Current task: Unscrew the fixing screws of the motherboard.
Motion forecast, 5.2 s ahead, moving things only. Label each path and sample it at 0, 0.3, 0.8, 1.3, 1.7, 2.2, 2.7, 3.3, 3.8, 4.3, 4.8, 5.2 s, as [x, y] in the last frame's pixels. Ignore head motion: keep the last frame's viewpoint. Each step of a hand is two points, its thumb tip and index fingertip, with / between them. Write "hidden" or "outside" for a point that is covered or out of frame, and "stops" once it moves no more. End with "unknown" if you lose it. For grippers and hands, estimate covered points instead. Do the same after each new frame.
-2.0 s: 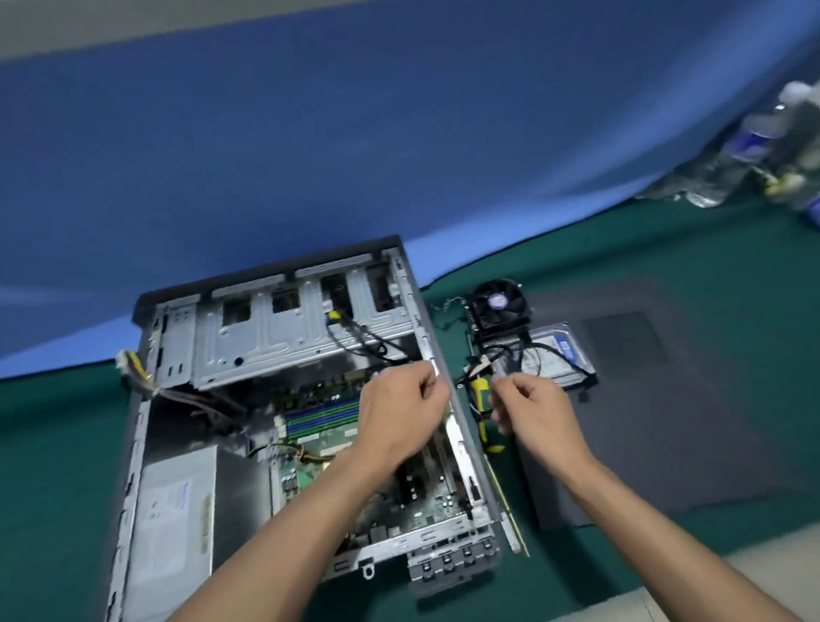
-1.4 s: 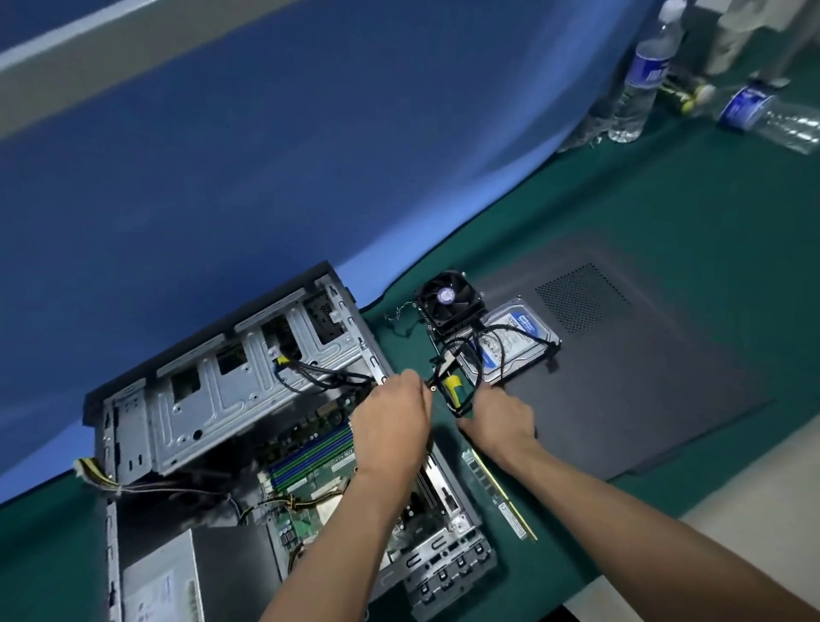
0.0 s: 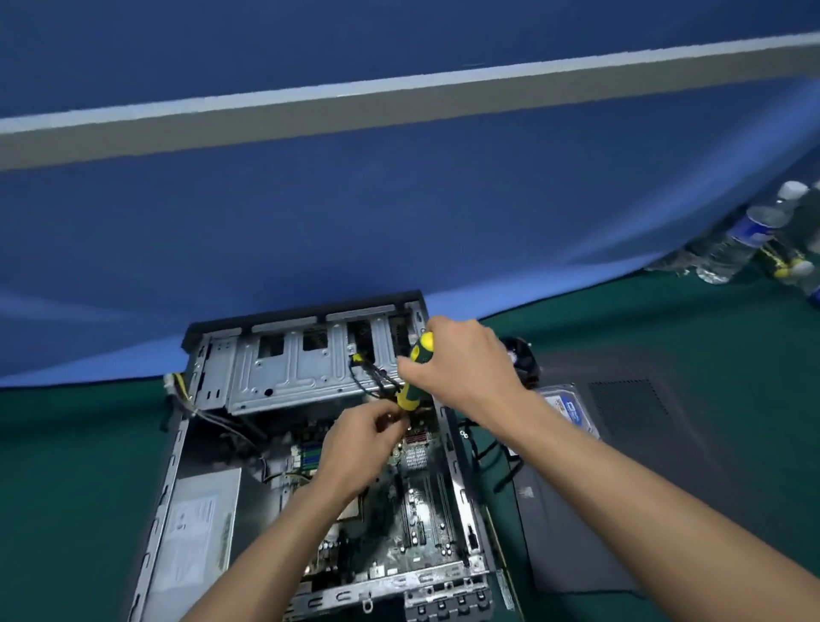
yellow and green screwdriver: [409, 399] [393, 410] [390, 422] [396, 422] [393, 423] [384, 420] [373, 423] [380, 425] [389, 427] [379, 428] [384, 429] [388, 429]
left hand: [408, 418]/[411, 425] [369, 444]/[376, 440] [358, 465]/[365, 431] [363, 462]/[363, 429] [364, 461]/[361, 430] [363, 461]/[362, 435] [361, 465]/[362, 440] [362, 467]/[359, 428] [366, 464]/[382, 417] [367, 472]/[380, 417] [363, 466]/[390, 428] [360, 456]/[397, 429]
right hand: [397, 353]/[433, 348] [386, 380]/[406, 372] [396, 398]/[410, 395] [404, 394]/[420, 394] [400, 392]/[418, 395] [379, 401]/[394, 383] [369, 405]/[372, 389] [368, 397]/[383, 378] [392, 398]/[396, 383] [378, 402]/[379, 388] [383, 396]/[390, 385] [389, 400]/[394, 388]

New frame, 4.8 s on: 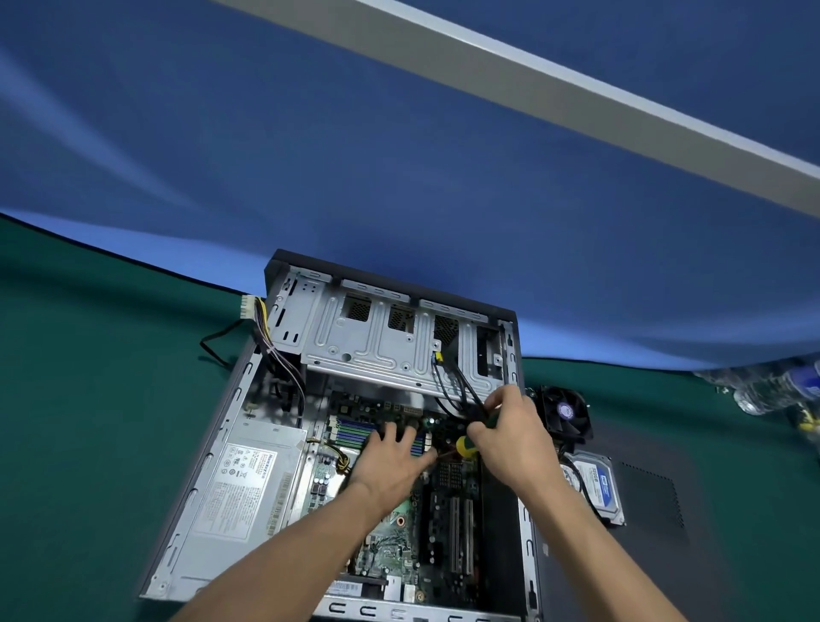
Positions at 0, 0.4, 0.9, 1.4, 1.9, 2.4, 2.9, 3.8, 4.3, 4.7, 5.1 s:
yellow and green screwdriver: [465, 446] [469, 448] [468, 454] [473, 452] [472, 457] [522, 459] [548, 482] [621, 530] [524, 507] [501, 497] [497, 497]
left hand: [399, 464]/[436, 436] [398, 452]/[443, 440] [391, 458]/[426, 423] [412, 455]/[433, 434] [418, 452]/[433, 435] [446, 459]/[442, 454] [478, 469]/[485, 476] [563, 495]/[553, 515] [528, 500]/[538, 515] [561, 490]/[541, 509] [560, 488]/[539, 509]
right hand: [474, 413]/[485, 404] [479, 419]/[488, 409] [477, 419]/[488, 414] [483, 425]/[486, 417] [486, 439]/[488, 429] [537, 462]/[554, 457] [534, 492]/[543, 502] [586, 525]/[593, 537] [507, 506]/[515, 528] [510, 522]/[507, 528] [505, 511]/[496, 510]

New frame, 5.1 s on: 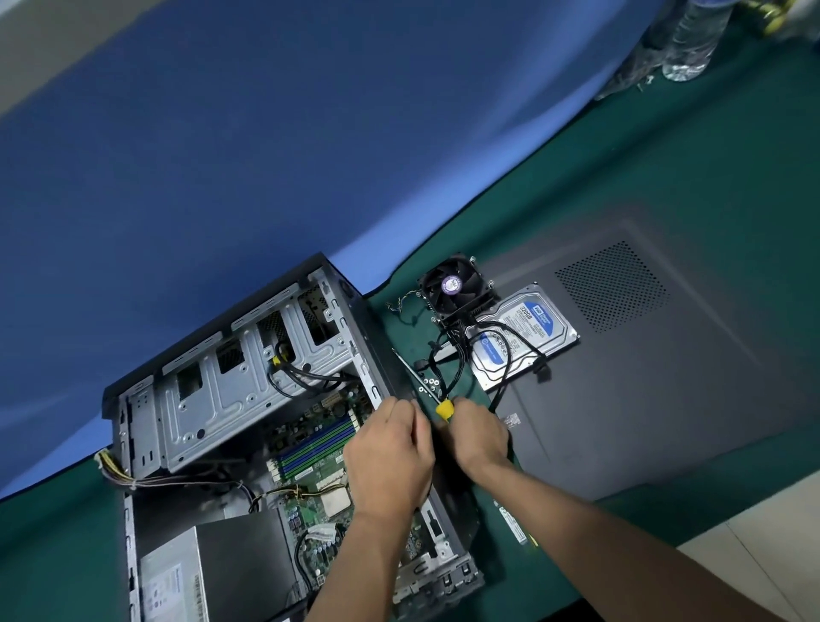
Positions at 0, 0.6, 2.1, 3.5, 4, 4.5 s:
yellow and green screwdriver: [445, 409] [446, 408] [451, 419] [353, 423] stops
left hand: [415, 403]/[414, 434] [413, 401]/[411, 434] [417, 406]/[414, 376] [371, 455]/[372, 425] [364, 455]/[366, 443] [354, 459]/[358, 449]
right hand: [458, 416]/[453, 420] [442, 415]/[444, 424] [440, 439]/[451, 453] [337, 404]/[353, 398] [334, 404]/[350, 399] [334, 397]/[354, 391]

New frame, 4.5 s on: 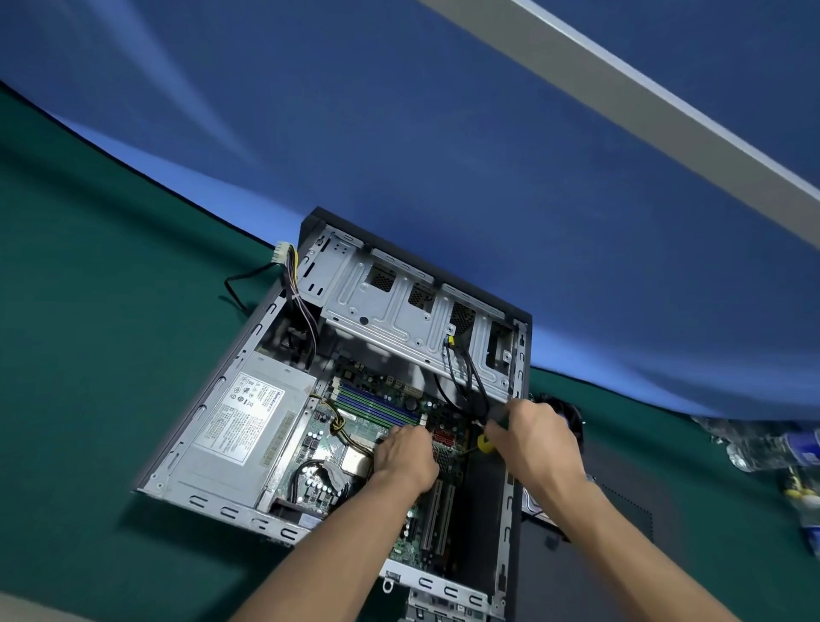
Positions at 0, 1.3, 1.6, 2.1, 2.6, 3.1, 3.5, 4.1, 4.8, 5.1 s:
right hand: [496, 419]/[501, 427] [497, 416]/[508, 435] [495, 417]/[511, 436] [500, 396]/[515, 422] [487, 415]/[508, 401] [491, 416]/[499, 402] [484, 426]/[496, 403] [488, 423]/[493, 407] [489, 422]/[499, 390] [492, 427]/[495, 403]

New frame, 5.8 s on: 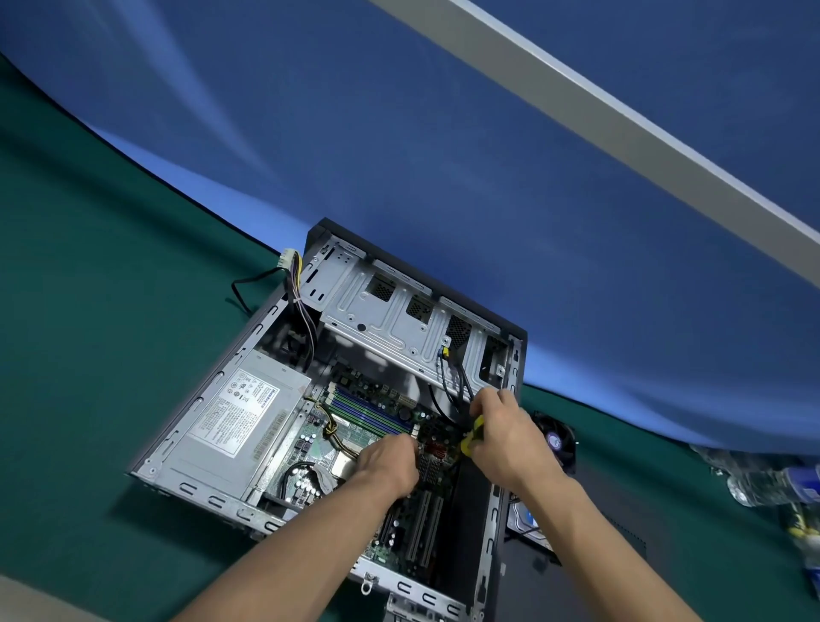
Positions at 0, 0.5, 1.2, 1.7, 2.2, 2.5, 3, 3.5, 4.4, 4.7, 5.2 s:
yellow and green screwdriver: [468, 445] [474, 448] [481, 444] [483, 432] [488, 433] [489, 439] [492, 464] [560, 486] [547, 526] [492, 530] [472, 506]
left hand: [399, 466]/[412, 451] [404, 461]/[417, 446] [445, 466]/[445, 444] [438, 458]/[448, 436] [434, 459]/[447, 442] [444, 456]/[447, 445] [433, 425]/[432, 428] [535, 457]/[540, 467] [541, 458]/[530, 466] [517, 453]/[520, 463] [520, 453]/[519, 460]
right hand: [469, 430]/[473, 414] [483, 431]/[476, 413] [476, 395]/[493, 409] [475, 415]/[486, 399] [479, 423]/[486, 403] [482, 437]/[489, 414] [500, 483]/[507, 475] [529, 466]/[538, 475] [524, 506]/[526, 511] [474, 518]/[473, 531] [465, 513]/[461, 516]

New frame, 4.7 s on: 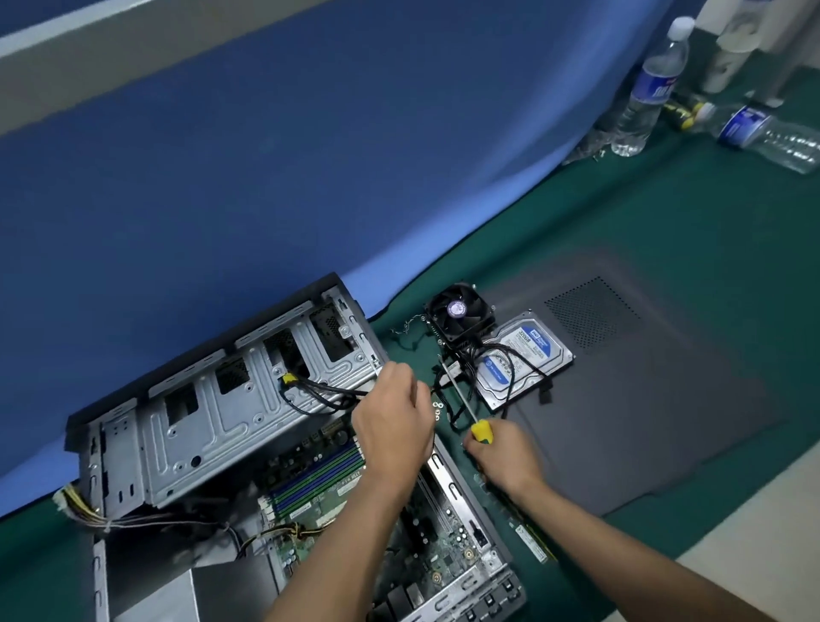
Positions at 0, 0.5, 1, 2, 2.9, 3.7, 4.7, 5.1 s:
yellow and green screwdriver: [482, 431] [456, 429] [463, 432] [389, 451] [414, 545] [418, 550] [421, 550] [379, 592]
left hand: [412, 384]/[411, 398] [412, 382]/[407, 398] [411, 384]/[408, 399] [371, 445]/[375, 437] [385, 547]/[391, 545] [384, 548]/[398, 546] [386, 522]/[386, 536] [377, 518]/[370, 535]
right hand: [463, 439]/[468, 452] [458, 440]/[456, 448] [455, 437]/[462, 448] [393, 435]/[415, 413] [405, 502]/[416, 508] [409, 507]/[421, 510] [410, 509]/[424, 511] [327, 554]/[353, 552]

